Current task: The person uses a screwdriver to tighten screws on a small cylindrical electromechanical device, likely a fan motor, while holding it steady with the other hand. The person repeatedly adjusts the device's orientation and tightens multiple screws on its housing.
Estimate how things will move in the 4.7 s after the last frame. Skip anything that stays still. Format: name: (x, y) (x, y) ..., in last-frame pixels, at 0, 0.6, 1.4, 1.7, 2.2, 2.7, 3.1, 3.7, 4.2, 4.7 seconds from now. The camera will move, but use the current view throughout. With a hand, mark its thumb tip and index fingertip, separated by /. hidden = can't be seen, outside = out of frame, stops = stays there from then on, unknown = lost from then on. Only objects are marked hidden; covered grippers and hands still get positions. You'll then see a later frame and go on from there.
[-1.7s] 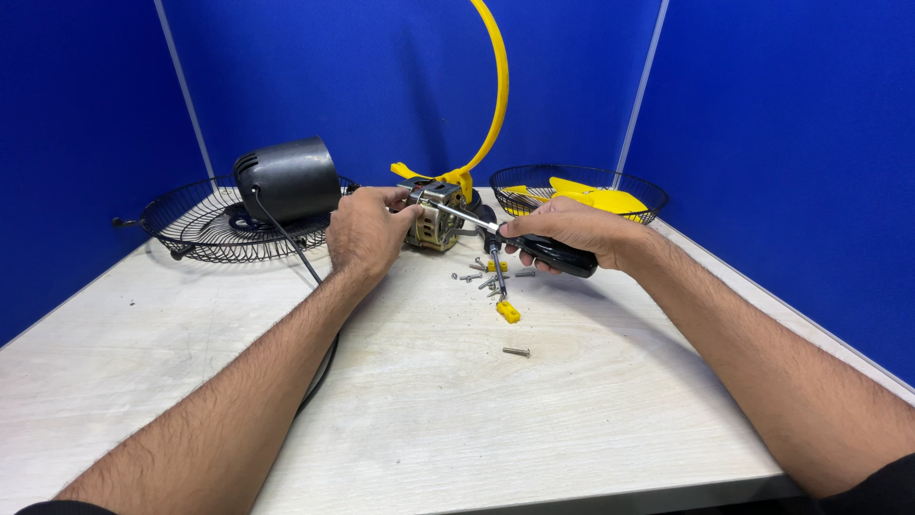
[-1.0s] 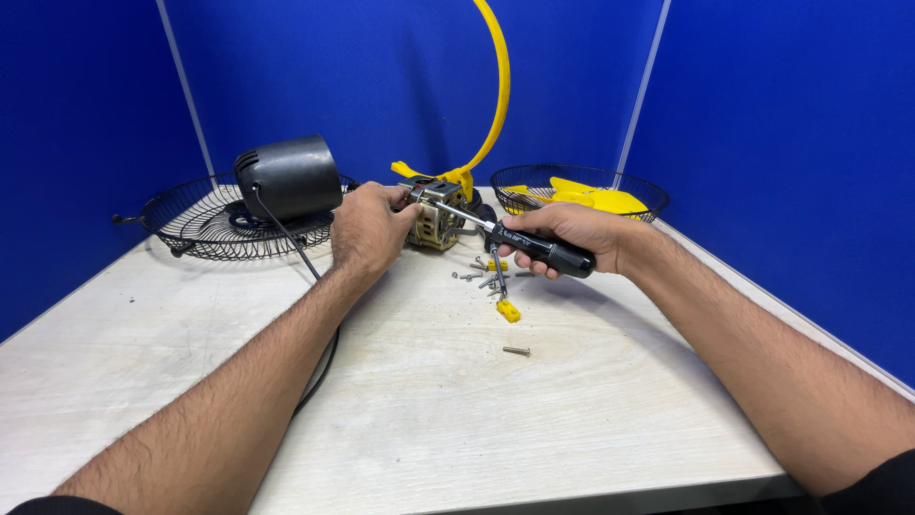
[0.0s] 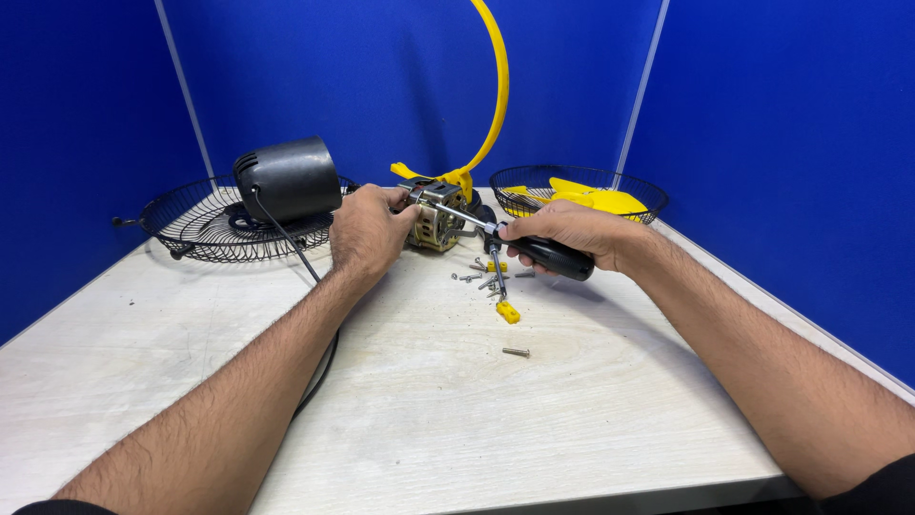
metal fan motor: (435, 216) (434, 215) (434, 215) (436, 216) (434, 215) (434, 217) (434, 214) (451, 222) stops
black-handled screwdriver: (520, 240) (520, 243) (520, 241) (521, 238) (524, 245) (528, 256) (529, 267) stops
left hand: (416, 210)/(414, 209) (416, 210)/(414, 211) (416, 210)/(412, 208) (415, 210)/(411, 206) (418, 211)/(407, 208) (426, 213)/(404, 200) (425, 212)/(403, 200) (453, 223)/(426, 209) (437, 220)/(429, 211) (438, 218)/(426, 210)
right hand: (506, 235)/(516, 250) (502, 244)/(516, 253) (507, 232)/(514, 253) (500, 243)/(524, 253) (511, 255)/(527, 255) (519, 268)/(528, 263) (527, 283)/(533, 272) (481, 230)/(480, 206) (477, 249)/(467, 204) (477, 255)/(464, 200)

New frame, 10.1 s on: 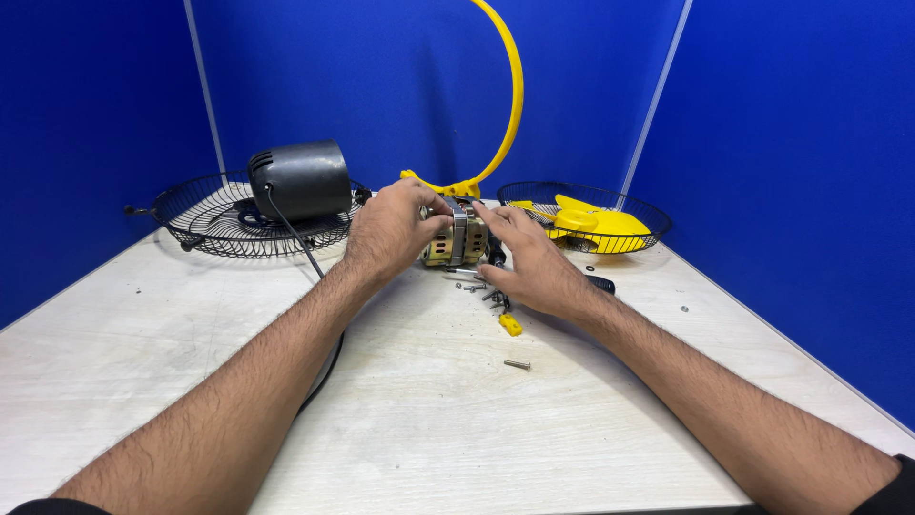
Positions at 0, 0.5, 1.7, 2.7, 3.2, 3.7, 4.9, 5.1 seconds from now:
small silver screw: (465, 215) (470, 211) (471, 212) (468, 209) (476, 208) (487, 225) (480, 240) (485, 245)
left hand: (449, 225)/(439, 222) (450, 225)/(439, 221) (450, 225)/(438, 221) (446, 222)/(438, 219) (446, 215)/(431, 215) (462, 239)/(449, 242) (472, 235)/(463, 248) (465, 251)/(457, 259)
right hand: (481, 272)/(477, 206) (483, 261)/(474, 212) (484, 262)/(475, 214) (476, 238)/(476, 214) (484, 217)/(491, 217) (498, 227)/(499, 225) (488, 243)/(485, 243) (493, 246)/(490, 246)

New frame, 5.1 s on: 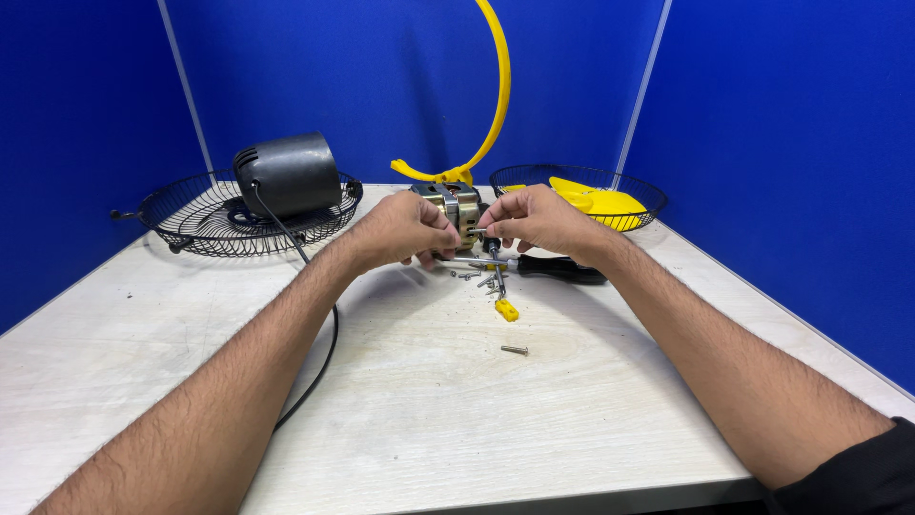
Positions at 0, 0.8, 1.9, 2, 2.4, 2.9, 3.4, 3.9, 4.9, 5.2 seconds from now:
metal fan motor: (450, 215) (450, 215) (450, 218) (447, 220) (441, 220) (442, 219) (441, 215) (430, 204) (453, 218) (453, 218)
small silver screw: (478, 232) (476, 263) hidden hidden hidden hidden hidden hidden hidden hidden
left hand: (457, 239)/(449, 248) (453, 273)/(443, 274) (452, 227)/(444, 191) (441, 227)/(438, 193) (398, 221)/(395, 184) (435, 268)/(402, 202) (448, 246)/(406, 201) (423, 184)/(418, 184) (450, 181)/(438, 178) (449, 181)/(439, 181)
right hand: (485, 232)/(482, 233) (492, 273)/(485, 260) (495, 240)/(491, 193) (495, 240)/(491, 195) (474, 257)/(478, 194) (466, 258)/(462, 187) (467, 237)/(477, 187) (485, 171)/(479, 213) (475, 181)/(466, 234) (476, 181)/(467, 237)

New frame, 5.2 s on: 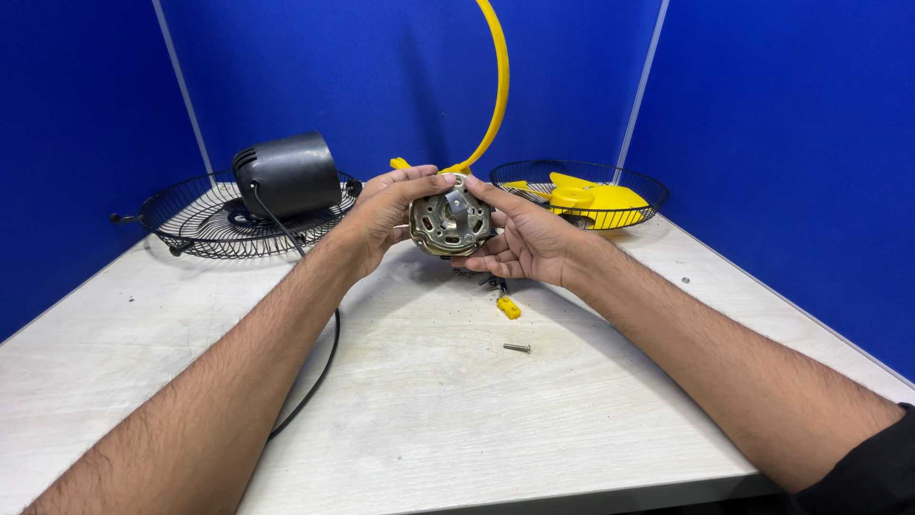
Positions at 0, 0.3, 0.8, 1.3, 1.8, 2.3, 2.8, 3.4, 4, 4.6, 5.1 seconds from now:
metal fan motor: (450, 216) (451, 216) (457, 214) (462, 192) (448, 206) (449, 192) (461, 189) (472, 205) (471, 204) (476, 200) (485, 201)
left hand: (446, 179)/(437, 179) (446, 181)/(433, 176) (465, 209)/(444, 158) (461, 171)/(448, 170) (467, 202)/(449, 187) (472, 222)/(431, 153) (480, 234)/(448, 148) (494, 255)/(466, 148) (482, 253)/(460, 155) (484, 254)/(455, 130) (480, 265)/(477, 152)
right hand: (473, 178)/(466, 235) (474, 179)/(463, 230) (480, 174)/(461, 213) (485, 175)/(477, 190) (461, 225)/(480, 170) (452, 246)/(478, 152) (481, 214)/(463, 196) (481, 229)/(468, 183) (483, 224)/(469, 188) (509, 164)/(484, 208) (519, 158)/(493, 218)

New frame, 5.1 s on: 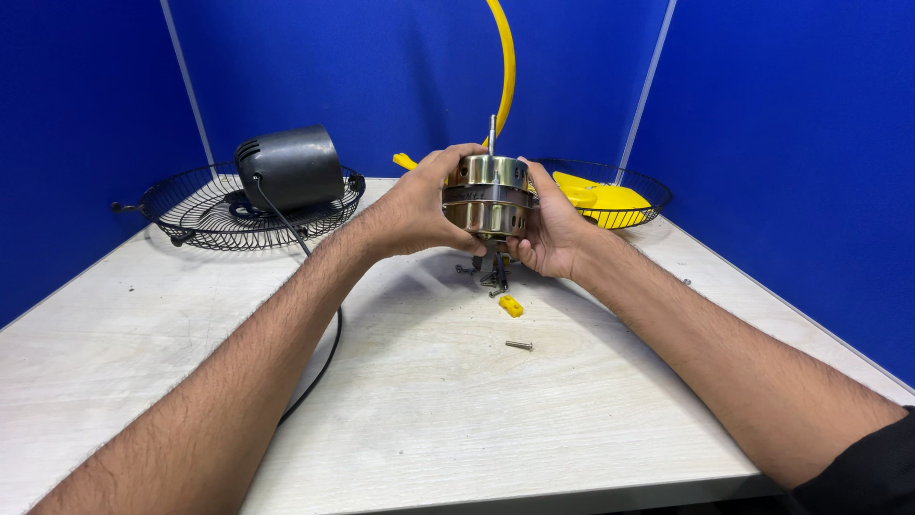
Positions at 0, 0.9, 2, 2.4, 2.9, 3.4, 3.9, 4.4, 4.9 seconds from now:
metal fan motor: (488, 197) (435, 193) (421, 223) stops
black-handled screwdriver: (528, 258) (528, 258) (530, 251) (539, 254) (519, 230) stops
left hand: (482, 261)/(480, 148) (431, 170)/(420, 195) (430, 224)/(409, 181) (432, 216)/(397, 178) (436, 214)/(410, 180) (432, 222)/(401, 181) (437, 215)/(397, 177) (440, 211)/(394, 175) (443, 209)/(401, 177)
right hand: (522, 155)/(495, 215) (493, 194)/(483, 223) (497, 241)/(493, 232) (537, 269)/(539, 250) (516, 229)/(518, 245) (511, 227)/(516, 241) (502, 232)/(508, 252) (506, 231)/(510, 235) (506, 223)/(509, 237)

